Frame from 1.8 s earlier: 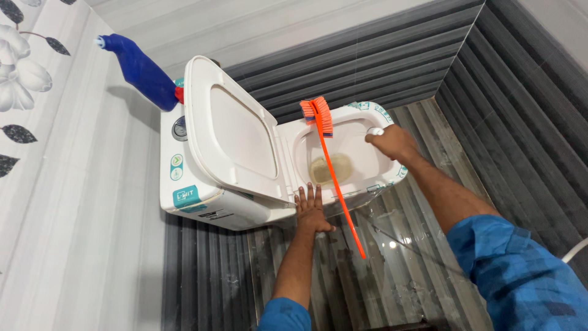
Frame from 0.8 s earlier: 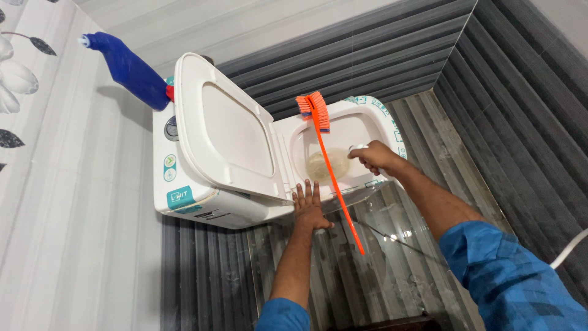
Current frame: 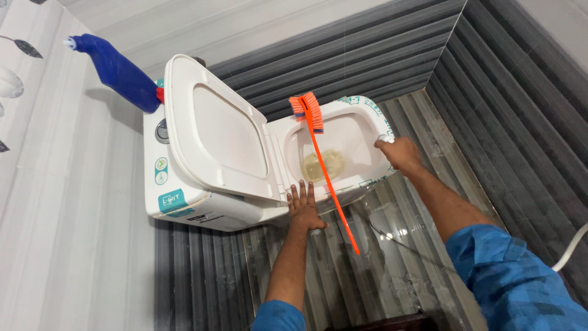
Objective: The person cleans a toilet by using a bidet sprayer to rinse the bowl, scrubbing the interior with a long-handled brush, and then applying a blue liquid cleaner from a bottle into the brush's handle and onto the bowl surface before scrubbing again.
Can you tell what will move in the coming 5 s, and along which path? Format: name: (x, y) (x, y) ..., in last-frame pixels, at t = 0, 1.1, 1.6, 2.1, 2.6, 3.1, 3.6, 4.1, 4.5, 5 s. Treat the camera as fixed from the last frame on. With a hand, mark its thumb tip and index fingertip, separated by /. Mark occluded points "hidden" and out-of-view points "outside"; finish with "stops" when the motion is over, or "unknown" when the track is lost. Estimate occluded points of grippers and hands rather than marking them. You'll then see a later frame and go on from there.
white bidet sprayer: (386, 140) (416, 130) (569, 100) outside outside outside hidden hidden hidden hidden
blue toilet cleaner bottle: (120, 74) (120, 74) (120, 74) (120, 74) (120, 74) (120, 74) (120, 74) (120, 74) (120, 74) (135, 97)
left hand: (327, 227)/(308, 182) (317, 175)/(305, 157) (494, 156)/(497, 112) outside outside (536, 161)/(549, 103) (350, 167)/(335, 113) (203, 180)/(161, 133) (144, 157)/(102, 128) (145, 115)/(102, 100)
right hand: (376, 145)/(387, 157) (404, 145)/(411, 134) (541, 119)/(556, 108) outside outside outside outside (299, 183)/(298, 131) (180, 187)/(169, 145) (158, 176)/(146, 134)

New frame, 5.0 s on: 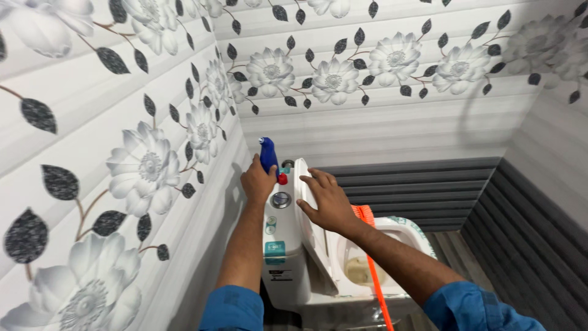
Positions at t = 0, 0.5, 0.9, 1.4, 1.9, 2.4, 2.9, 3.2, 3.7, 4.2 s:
blue toilet cleaner bottle: (268, 156) (260, 154) (273, 137) (362, 141) (414, 153) (427, 179) (462, 199) (464, 212) (450, 230) (420, 233)
small white nozzle plug: (262, 140) (260, 137) (270, 109) (362, 98) (426, 105) (455, 121) (510, 147) (504, 163) (478, 174) (450, 183)
left hand: (276, 168)/(255, 152) (266, 164)/(255, 156) (280, 145)/(265, 137) (374, 148)/(356, 142) (454, 167)/(421, 139) (477, 187)/(444, 154) (512, 231)/(477, 193) (515, 249)/(478, 214) (500, 256)/(465, 220) (462, 257)/(430, 231)
right hand: (299, 201)/(302, 175) (322, 211)/(326, 186) (319, 198)/(324, 167) (364, 188)/(392, 122) (415, 199)/(437, 133) (469, 205)/(455, 156) (535, 148)/(505, 135) (518, 163)/(494, 152) (485, 174)/(476, 166) (453, 181)/(451, 179)

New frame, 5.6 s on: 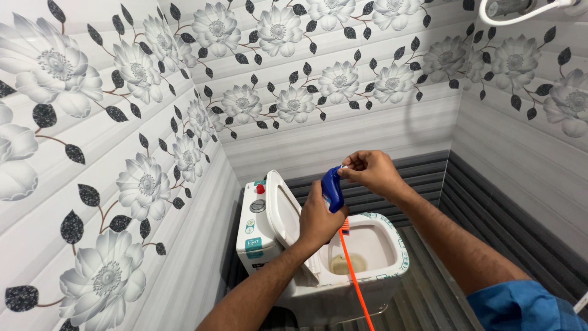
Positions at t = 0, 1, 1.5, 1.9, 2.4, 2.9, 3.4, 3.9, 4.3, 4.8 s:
blue toilet cleaner bottle: (332, 196) (331, 199) (317, 195) (256, 197) (218, 208) (224, 209) (266, 185) (321, 174) (336, 182) (351, 194)
left hand: (345, 207)/(327, 186) (343, 211)/(328, 187) (332, 204)/(315, 189) (270, 200)/(253, 187) (231, 209)/(213, 198) (236, 211)/(225, 203) (247, 179)/(267, 173) (280, 159)/(287, 146) (262, 175)/(256, 167) (263, 192)/(266, 178)
right hand: (341, 171)/(345, 167) (341, 171)/(341, 172) (334, 164)/(335, 165) (274, 206)/(276, 196) (253, 230)/(252, 226) (248, 224)/(249, 216) (267, 183)/(266, 171) (314, 189)/(313, 169) (328, 197)/(329, 174) (343, 207)/(343, 187)

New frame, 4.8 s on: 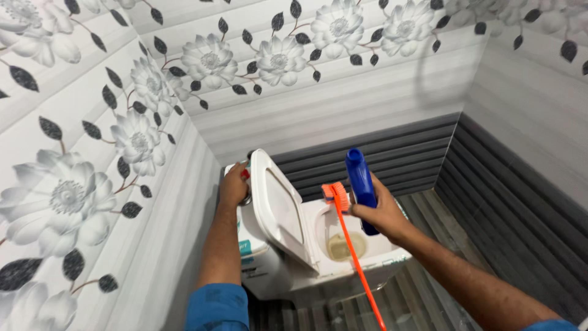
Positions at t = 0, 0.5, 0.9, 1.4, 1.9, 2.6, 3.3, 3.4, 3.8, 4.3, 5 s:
blue toilet cleaner bottle: (362, 188) (366, 193) (374, 190) (397, 168) (377, 137) (373, 122) (372, 134) (372, 135) (371, 135) (375, 139) (377, 140)
red bottle cap: (245, 174) (223, 167) (247, 143) (321, 155) (330, 115) (327, 123) (331, 138) (332, 140) (331, 140) (331, 144) (332, 145)
left hand: (243, 178)/(246, 161) (231, 166)/(224, 164) (255, 147)/(244, 136) (331, 163)/(318, 145) (339, 125)/(327, 107) (339, 130)/(325, 118) (345, 144)/(329, 130) (345, 145)/(329, 131) (345, 147)/(329, 134) stops
right hand: (352, 209)/(350, 179) (355, 213)/(356, 192) (359, 209)/(369, 185) (379, 200)/(395, 138) (354, 163)/(378, 90) (360, 158)/(368, 86) (366, 168)/(368, 99) (370, 169)/(367, 100) (378, 167)/(364, 101) (384, 167)/(366, 101) (384, 162)/(364, 102)

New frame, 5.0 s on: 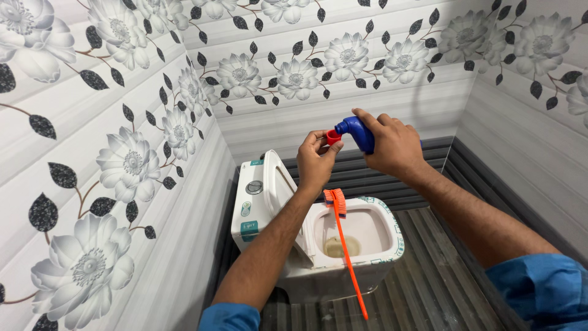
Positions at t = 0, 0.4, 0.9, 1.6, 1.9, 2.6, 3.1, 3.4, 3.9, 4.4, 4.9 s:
blue toilet cleaner bottle: (365, 136) (367, 136) (367, 136) (371, 128) (372, 127) (376, 125) stops
right hand: (368, 153)/(357, 108) (369, 152)/(355, 108) (370, 154)/(355, 108) (375, 143)/(359, 97) (375, 143)/(358, 96) (377, 138)/(360, 93) (380, 137)/(361, 93) (381, 135)/(360, 93) (384, 133)/(358, 94) (384, 131)/(358, 94) (382, 139)/(366, 90)

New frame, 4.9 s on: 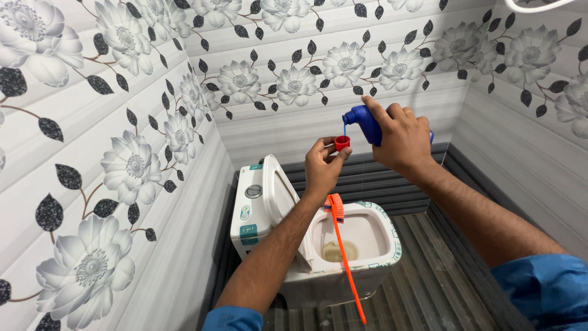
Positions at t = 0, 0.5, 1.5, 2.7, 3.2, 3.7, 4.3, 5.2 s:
blue toilet cleaner bottle: (375, 127) (369, 131) (367, 148) (349, 162) (322, 181) (289, 182) (245, 170) (247, 179)
red bottle cap: (342, 143) (342, 144) (341, 153) (316, 155) (280, 167) (243, 176) (225, 184) (239, 180)
left hand: (350, 149)/(341, 140) (351, 152)/(342, 141) (347, 162)/(339, 148) (324, 161)/(316, 153) (288, 173)/(280, 164) (251, 179)/(245, 174) (233, 188)/(228, 183) (244, 186)/(240, 177)
right hand: (380, 144)/(364, 97) (372, 150)/(368, 101) (366, 171)/(369, 126) (351, 181)/(348, 138) (318, 199)/(326, 164) (283, 194)/(288, 169) (238, 179)/(244, 162) (241, 192)/(249, 167)

